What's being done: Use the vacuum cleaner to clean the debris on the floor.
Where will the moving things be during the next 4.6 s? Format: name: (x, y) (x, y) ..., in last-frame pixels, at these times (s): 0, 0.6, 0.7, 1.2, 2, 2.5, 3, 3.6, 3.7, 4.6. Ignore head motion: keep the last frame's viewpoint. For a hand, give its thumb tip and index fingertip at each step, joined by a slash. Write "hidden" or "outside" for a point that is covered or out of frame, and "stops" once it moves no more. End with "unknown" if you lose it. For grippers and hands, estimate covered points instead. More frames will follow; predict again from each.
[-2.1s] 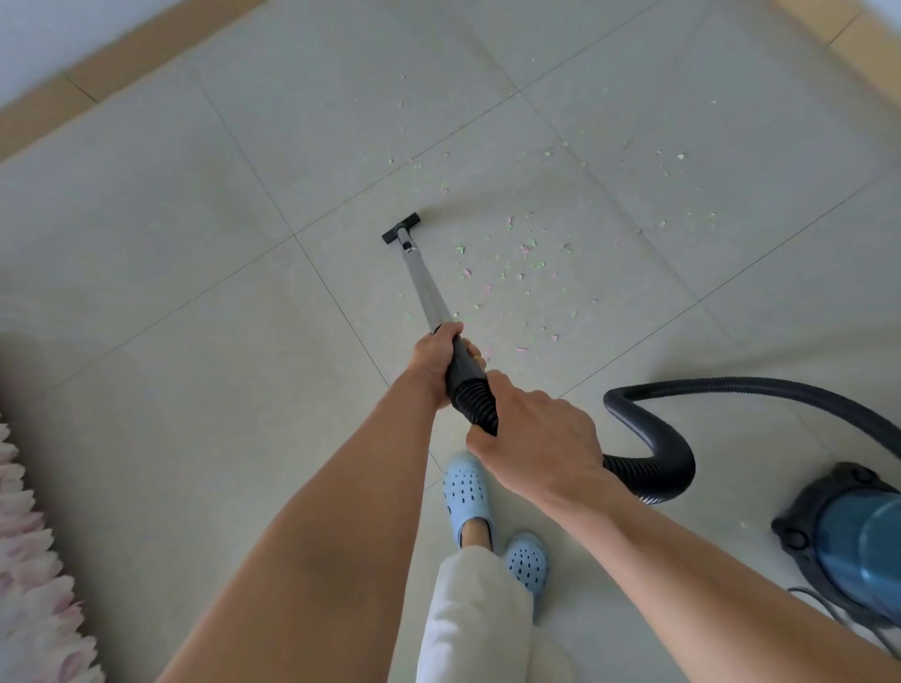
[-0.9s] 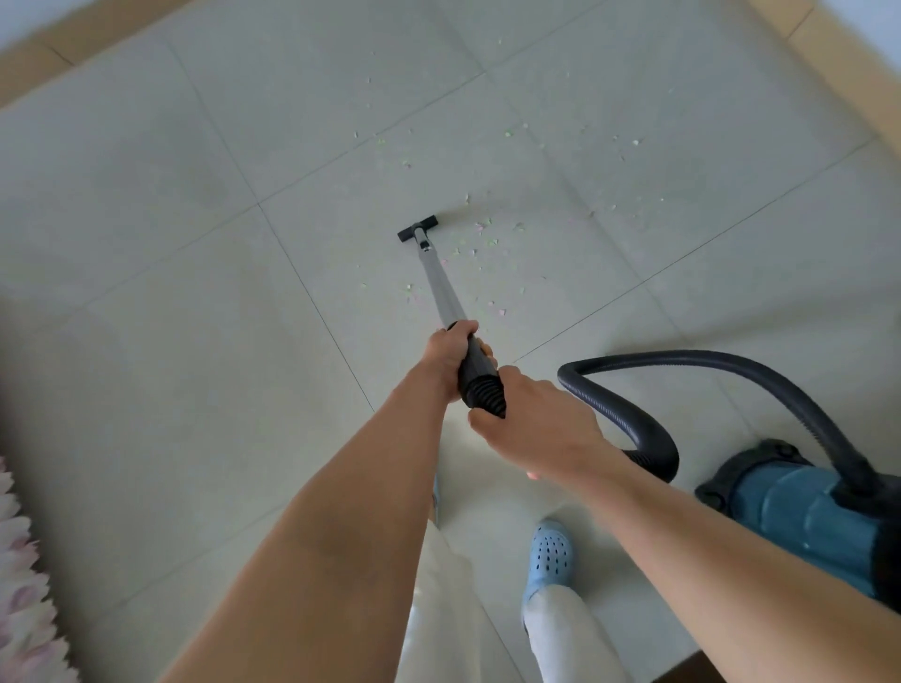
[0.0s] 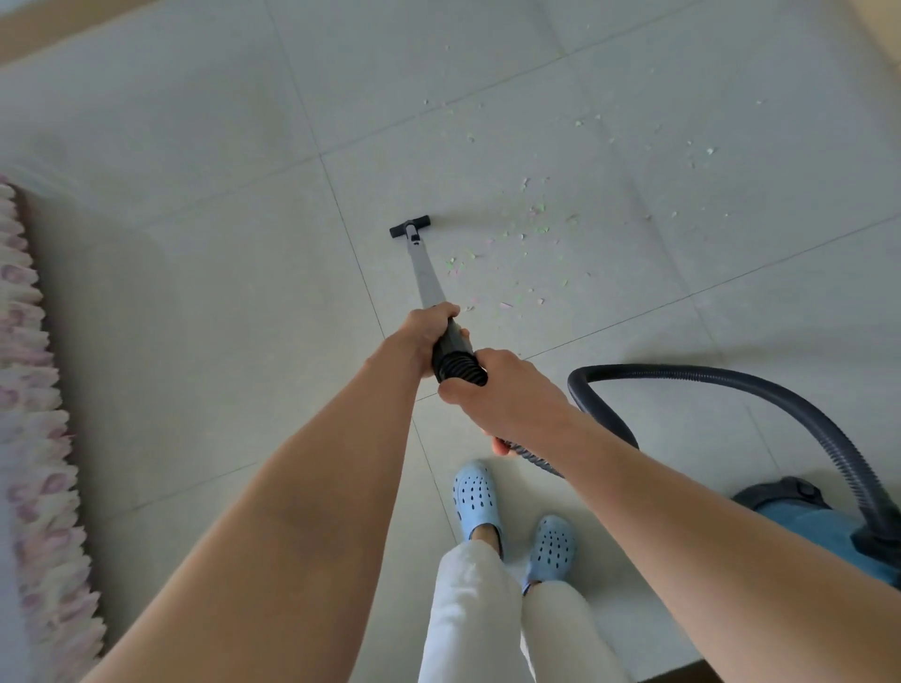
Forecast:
vacuum cleaner wand with black hose: (448, 338) (531, 367) (555, 373) (653, 375) (749, 414) (760, 454) (692, 490) (599, 552) (581, 561) (414, 528)
left hand: (461, 315)/(456, 327) (529, 341)/(528, 353) (550, 345)/(552, 359) (638, 346)/(642, 359) (723, 380)/(726, 391) (736, 417)/(732, 426) (686, 450)/(682, 464) (611, 506)/(606, 522) (595, 514)/(587, 530) (446, 489)/(437, 491)
right hand: (451, 386)/(466, 391) (571, 418)/(579, 393) (599, 424)/(605, 399) (711, 427)/(713, 396) (826, 477)/(833, 459) (837, 536)/(843, 516) (740, 585)/(764, 564) (615, 659)/(648, 643) (587, 666)/(624, 654) (372, 620)/(386, 616)

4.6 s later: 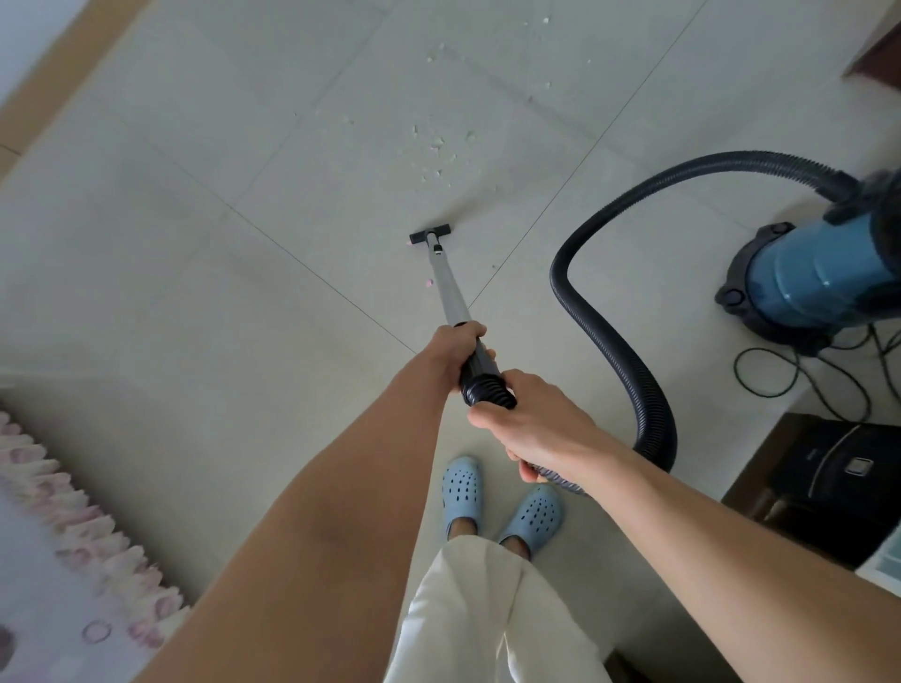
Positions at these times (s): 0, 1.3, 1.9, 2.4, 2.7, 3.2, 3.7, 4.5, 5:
vacuum cleaner wand with black hose: (474, 359) (496, 428) (507, 418) (506, 385) (482, 316) (362, 106) outside outside outside
left hand: (484, 334)/(479, 343) (507, 395)/(504, 405) (520, 388)/(517, 399) (519, 358)/(514, 369) (492, 294)/(490, 305) (374, 105)/(375, 116) outside/(309, 4) outside outside
right hand: (478, 412)/(489, 412) (510, 499)/(526, 487) (518, 482)/(535, 471) (517, 441)/(539, 421) (482, 364)/(509, 349) (362, 115)/(374, 121) outside outside outside

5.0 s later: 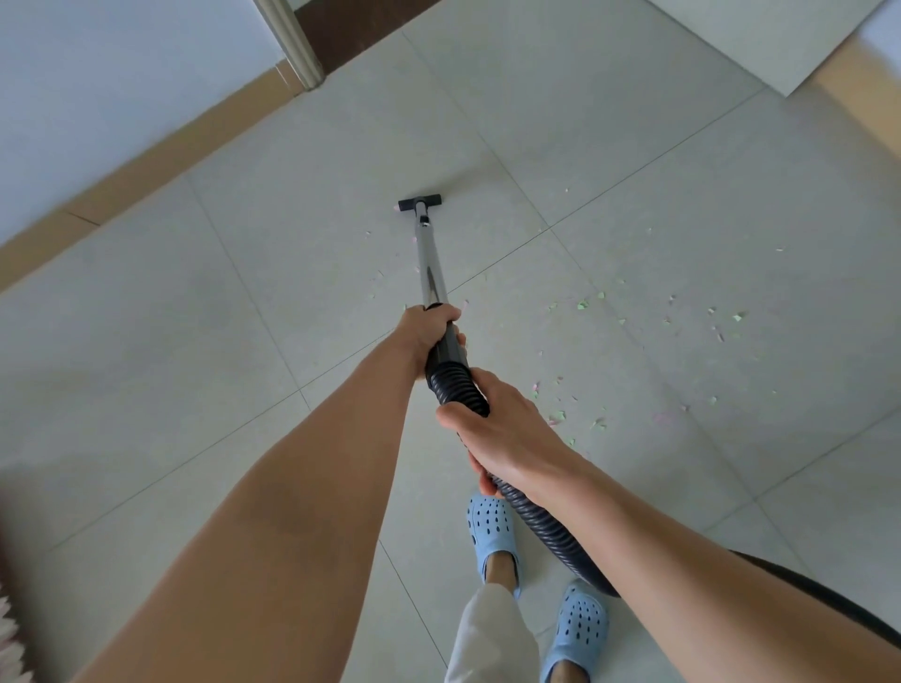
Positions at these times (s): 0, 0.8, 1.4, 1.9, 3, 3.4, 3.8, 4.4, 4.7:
vacuum cleaner wand with black hose: (443, 342) (446, 428) (410, 424) (363, 356) (426, 478) (479, 503) (518, 470) (491, 522) (483, 556)
left hand: (460, 316)/(452, 321) (461, 389)/(450, 388) (427, 384)/(417, 384) (383, 327)/(374, 332) (436, 430)/(431, 439) (483, 451)/(478, 461) (521, 424)/(520, 435) (499, 466)/(496, 479) (489, 494)/(484, 504)
right hand: (448, 412)/(449, 403) (455, 521)/(453, 509) (417, 512)/(417, 503) (357, 424)/(362, 421) (443, 584)/(445, 568) (519, 606)/(520, 583) (560, 563)/(566, 537) (529, 641)/(525, 622) outside/(515, 675)

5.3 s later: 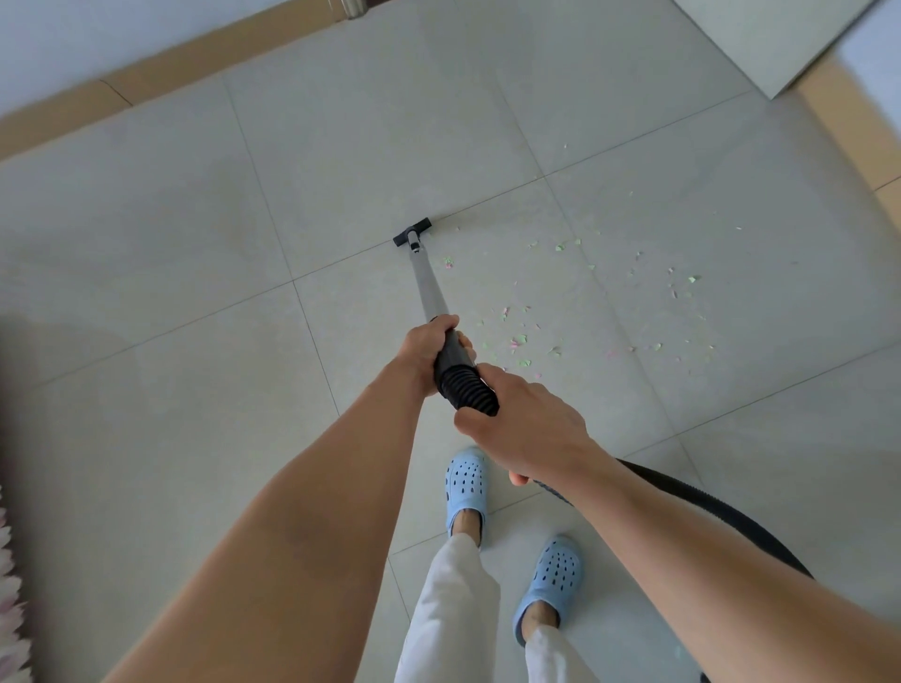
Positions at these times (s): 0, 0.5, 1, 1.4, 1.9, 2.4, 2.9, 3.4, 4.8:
vacuum cleaner wand with black hose: (449, 351) (487, 344) (529, 333) (535, 315) (511, 398) (514, 457) (528, 404) (571, 477) (589, 542)
left hand: (463, 326)/(459, 335) (498, 321)/(494, 328) (538, 311)/(534, 319) (544, 295)/(540, 303) (517, 368)/(512, 379) (522, 418)/(517, 426) (537, 374)/(532, 383) (577, 437)/(571, 448) (595, 493)/(589, 501)
right hand: (469, 410)/(479, 400) (509, 406)/(515, 400) (548, 393)/(552, 386) (553, 368)/(552, 364) (533, 474)/(528, 465) (538, 550)/(535, 540) (545, 476)/(542, 469) (598, 572)/(591, 558) (606, 653)/(602, 642)

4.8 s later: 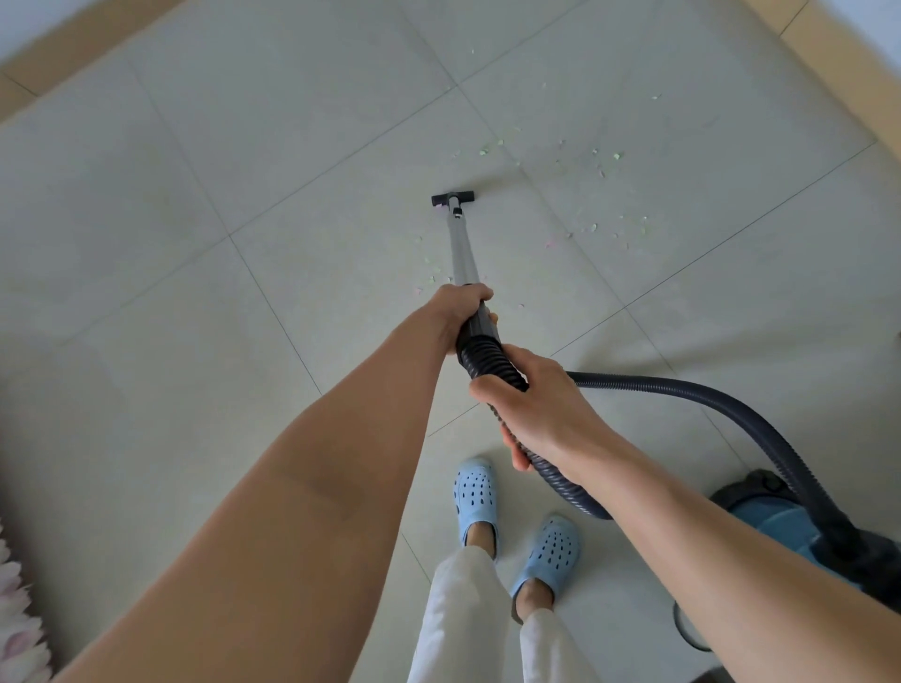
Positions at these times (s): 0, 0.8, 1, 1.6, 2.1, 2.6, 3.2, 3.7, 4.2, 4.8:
vacuum cleaner wand with black hose: (476, 323) (458, 394) (481, 434) (566, 499) (585, 564) (552, 592) (482, 643) (421, 525) (404, 569) (426, 565)
left hand: (491, 298)/(486, 307) (475, 360)/(469, 370) (493, 394)/(488, 406) (573, 449)/(568, 465) (590, 503)/(583, 518) (563, 529)/(555, 542) (506, 575)/(497, 569) (447, 477)/(441, 472) (432, 511)/(425, 512) (451, 509)/(443, 520)
right hand: (482, 387)/(484, 386) (468, 475)/(469, 468) (503, 526)/(502, 520) (602, 609)/(604, 599) outside outside outside (397, 638)/(398, 629) outside outside/(420, 675)

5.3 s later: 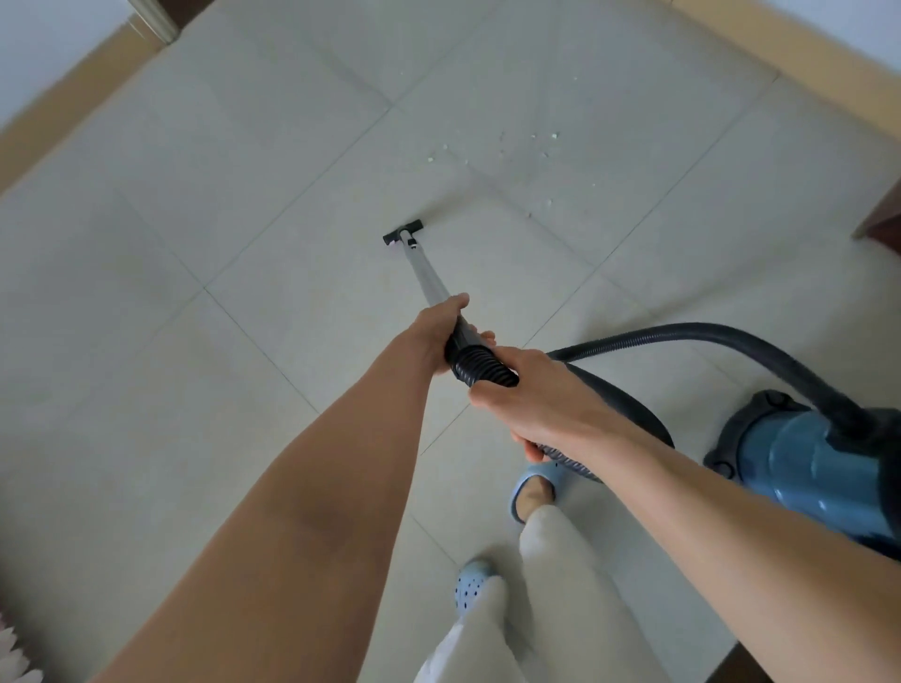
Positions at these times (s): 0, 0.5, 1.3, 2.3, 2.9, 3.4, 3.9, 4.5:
vacuum cleaner wand with black hose: (460, 334) (463, 174) (521, 87) (652, 158) (507, 79) outside outside outside
left hand: (476, 302)/(469, 319) (469, 169)/(467, 186) (525, 97)/(524, 107) (642, 157)/(640, 166) (508, 84)/(506, 97) (445, 5)/(445, 11) outside (463, 2)/(461, 26)
right hand: (484, 389)/(484, 390) (490, 184)/(487, 190) (557, 84)/(551, 90) (709, 171)/(706, 170) (540, 72)/(536, 73) outside outside outside

